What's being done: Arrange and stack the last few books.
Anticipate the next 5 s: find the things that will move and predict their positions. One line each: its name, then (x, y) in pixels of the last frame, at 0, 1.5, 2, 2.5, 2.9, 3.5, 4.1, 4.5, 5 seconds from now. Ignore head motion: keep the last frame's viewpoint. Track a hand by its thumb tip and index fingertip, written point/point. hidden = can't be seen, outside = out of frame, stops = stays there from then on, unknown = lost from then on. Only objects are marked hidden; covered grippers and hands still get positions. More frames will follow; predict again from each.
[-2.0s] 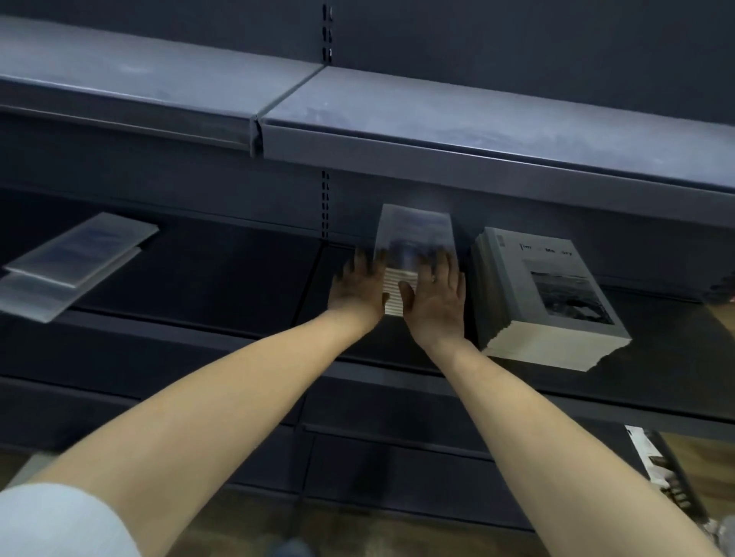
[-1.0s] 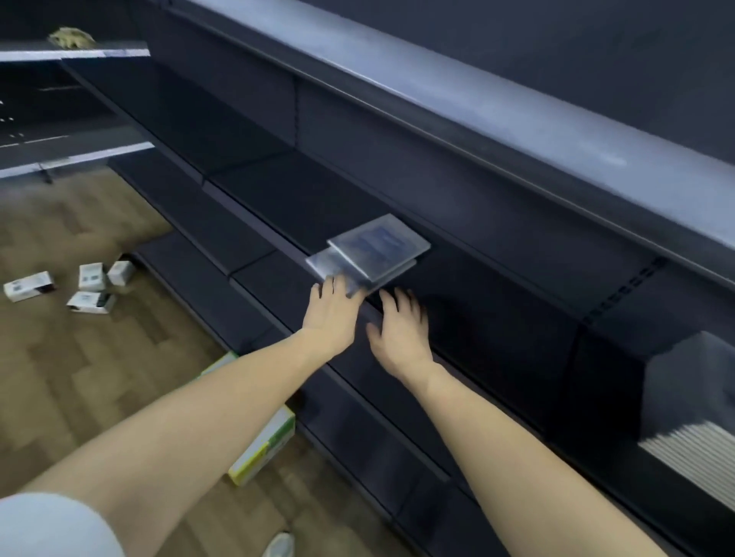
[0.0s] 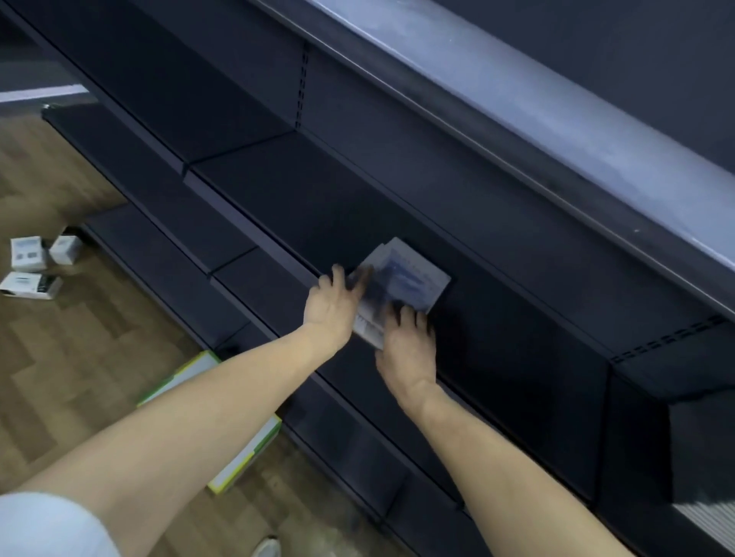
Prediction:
pair of thin blue-grey books: (397, 289) (582, 450) outside outside outside outside outside outside outside
left hand: (342, 317)/(364, 263) (540, 495)/(572, 445) outside outside outside outside outside outside outside
right hand: (385, 365)/(396, 319) (596, 546)/(627, 491) outside outside outside outside outside outside outside

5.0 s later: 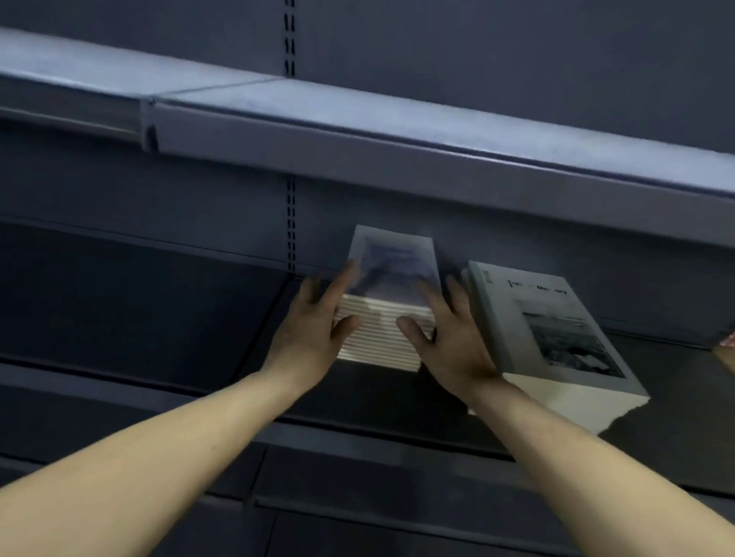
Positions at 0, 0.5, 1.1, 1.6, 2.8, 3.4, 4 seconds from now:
stack of white books with landscape photo cover: (554, 338) (554, 338) (554, 338) (554, 338) (554, 338) (544, 345) (534, 338)
left hand: (360, 314)/(352, 257) (383, 295)/(387, 274) (367, 316)/(368, 260) (360, 336)/(370, 269) (381, 337)/(393, 277) (506, 382)/(494, 310) (537, 396)/(517, 325)
right hand: (403, 314)/(423, 269) (389, 304)/(405, 268) (392, 327)/(423, 273) (394, 350)/(425, 277) (381, 325)/(417, 268) (498, 331)/(504, 285) (548, 402)/(536, 346)

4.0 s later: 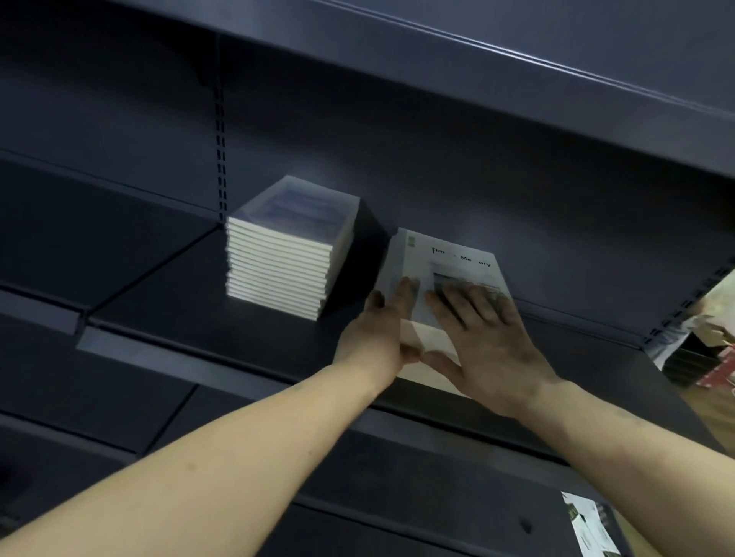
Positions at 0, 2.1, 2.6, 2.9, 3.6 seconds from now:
left hand: (423, 348)/(414, 274) (366, 335)/(371, 343) (435, 344)/(437, 272) (414, 335)/(432, 289) (401, 344)/(412, 283)
right hand: (424, 348)/(434, 301) (406, 362)/(377, 315) (445, 337)/(475, 280) (446, 339)/(499, 303) (453, 369)/(500, 332)

